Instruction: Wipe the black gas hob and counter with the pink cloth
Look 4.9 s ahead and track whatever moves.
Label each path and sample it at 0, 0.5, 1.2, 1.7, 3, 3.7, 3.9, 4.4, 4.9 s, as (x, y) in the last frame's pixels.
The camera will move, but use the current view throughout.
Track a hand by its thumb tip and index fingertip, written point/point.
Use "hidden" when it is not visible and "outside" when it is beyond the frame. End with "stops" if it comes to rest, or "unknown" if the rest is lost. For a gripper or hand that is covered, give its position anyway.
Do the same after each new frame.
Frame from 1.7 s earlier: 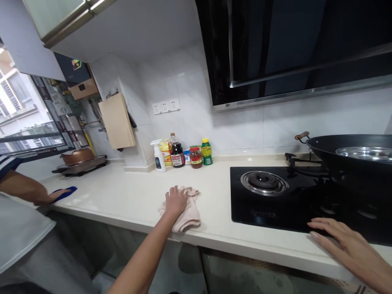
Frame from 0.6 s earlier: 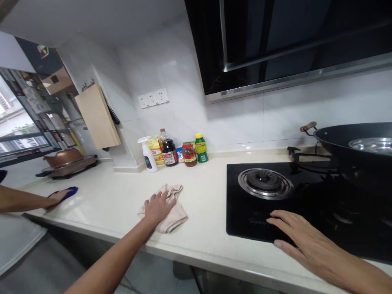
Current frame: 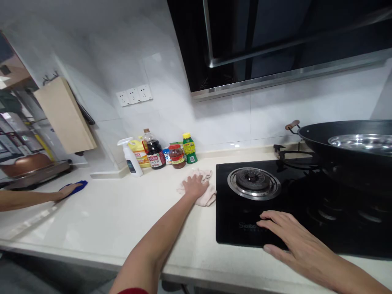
pink cloth: (203, 190) (187, 229) (213, 169) (210, 193) (226, 169) (234, 194) (238, 210) (253, 229) (287, 244)
left hand: (208, 180)/(203, 177) (191, 216)/(192, 204) (217, 163)/(213, 161) (215, 184)/(213, 180) (232, 165)/(227, 160) (238, 184)/(236, 179) (245, 197)/(243, 187) (263, 229)/(267, 210) (316, 234)/(311, 214)
right hand: (269, 247)/(259, 227) (268, 249)/(257, 227) (265, 245)/(258, 223) (270, 247)/(256, 227) (266, 247)/(258, 224) (271, 243)/(262, 231) (271, 226)/(265, 224) (273, 224)/(263, 215) (290, 200)/(283, 209)

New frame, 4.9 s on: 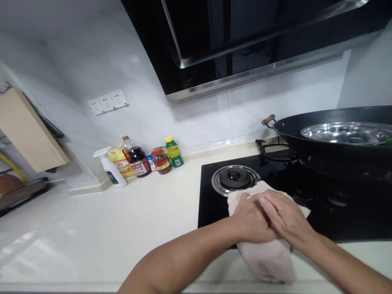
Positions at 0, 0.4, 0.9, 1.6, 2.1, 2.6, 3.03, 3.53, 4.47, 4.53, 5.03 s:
pink cloth: (265, 243) (268, 247) (228, 245) (214, 198) (212, 178) (219, 168) (260, 168) (268, 182) (219, 187) (219, 185) (214, 172)
left hand: (289, 230)/(285, 209) (292, 239)/(281, 207) (240, 242)/(243, 219) (215, 182)/(217, 180) (219, 165)/(219, 163) (232, 159)/(228, 157) (268, 161)/(262, 158) (279, 188)/(273, 177) (221, 191)/(212, 191) (222, 192)/(211, 186) (214, 179)/(209, 169)
right hand: (261, 199)/(258, 209) (266, 195)/(258, 196) (261, 211)/(253, 212) (249, 223)/(256, 235) (247, 222)/(257, 231) (245, 222)/(254, 231) (248, 217)/(256, 227) (255, 213)/(262, 226) (253, 216)/(265, 229) (253, 216)/(265, 229) (250, 219)/(262, 229)

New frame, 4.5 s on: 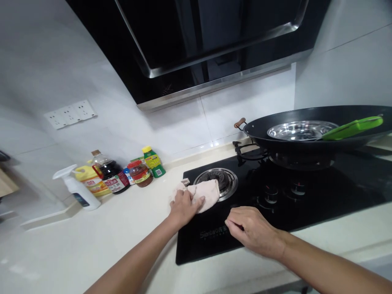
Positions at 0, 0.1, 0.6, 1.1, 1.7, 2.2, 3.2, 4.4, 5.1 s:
pink cloth: (200, 194) (200, 193) (196, 179) (219, 177) (255, 172) (271, 182) (239, 231) (249, 237) (323, 181)
left hand: (202, 199)/(193, 200) (203, 199)/(193, 194) (196, 186)/(191, 176) unknown
right hand: (229, 221)/(240, 232) (229, 221)/(240, 232) (227, 224)/(238, 232) (226, 227)/(235, 234) (227, 223)/(235, 231) (228, 218)/(237, 227) (236, 199)/(233, 203) (256, 231)/(249, 210) (315, 178)/(318, 169)

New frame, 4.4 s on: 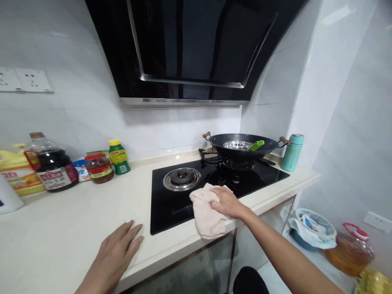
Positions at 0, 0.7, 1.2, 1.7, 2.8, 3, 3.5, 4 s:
pink cloth: (207, 211) (248, 177) (244, 174) (239, 172) (232, 182) (234, 184) (230, 183) (257, 179)
right hand: (212, 204)/(208, 194) (245, 176)/(247, 171) unknown

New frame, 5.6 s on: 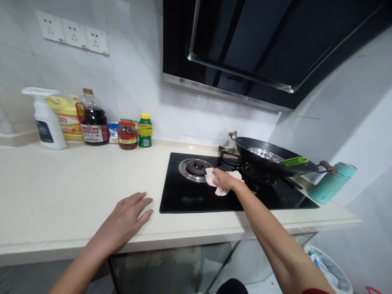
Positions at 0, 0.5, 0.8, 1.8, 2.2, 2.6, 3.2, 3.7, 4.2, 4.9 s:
pink cloth: (222, 182) (222, 203) (250, 204) (247, 211) (171, 222) (198, 202) (214, 194) (221, 176) (220, 182) (158, 220)
left hand: (150, 213)/(151, 203) (149, 211)/(151, 201) (150, 212)/(151, 201) (150, 210)/(151, 199) (148, 210)/(150, 200) (147, 210)/(150, 202) (147, 211)/(150, 202) (148, 213)/(151, 204) (149, 213)/(152, 204) (138, 209)/(149, 203)
right hand: (210, 181)/(210, 175) (221, 201)/(218, 197) (256, 193)/(252, 193) (245, 208)/(247, 205) (166, 221)/(170, 214) (202, 177)/(202, 179) (208, 187)/(212, 176) (214, 165)/(215, 162) (210, 174)/(213, 170) (152, 221)/(153, 198)

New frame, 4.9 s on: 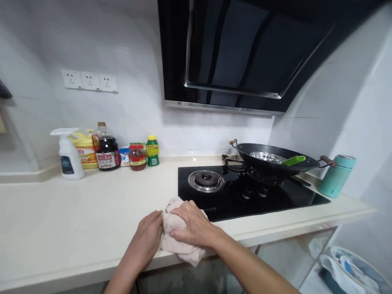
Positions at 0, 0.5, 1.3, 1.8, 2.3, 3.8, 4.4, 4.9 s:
pink cloth: (179, 231) (243, 215) (177, 236) (255, 223) (303, 211) (241, 224) (181, 259) outside
left hand: (159, 223)/(167, 217) (163, 222)/(167, 216) (159, 220)/(165, 208) (163, 219)/(163, 213) (164, 220)/(165, 214) (261, 260)/(256, 229) (173, 279)/(177, 240) outside/(44, 261)
right hand: (174, 233)/(172, 211) (240, 207)/(239, 198) (170, 254)/(171, 231) (255, 220)/(253, 213) (305, 206)/(305, 203) (251, 203)/(244, 206) (248, 207)/(244, 209) (246, 209)/(243, 210)

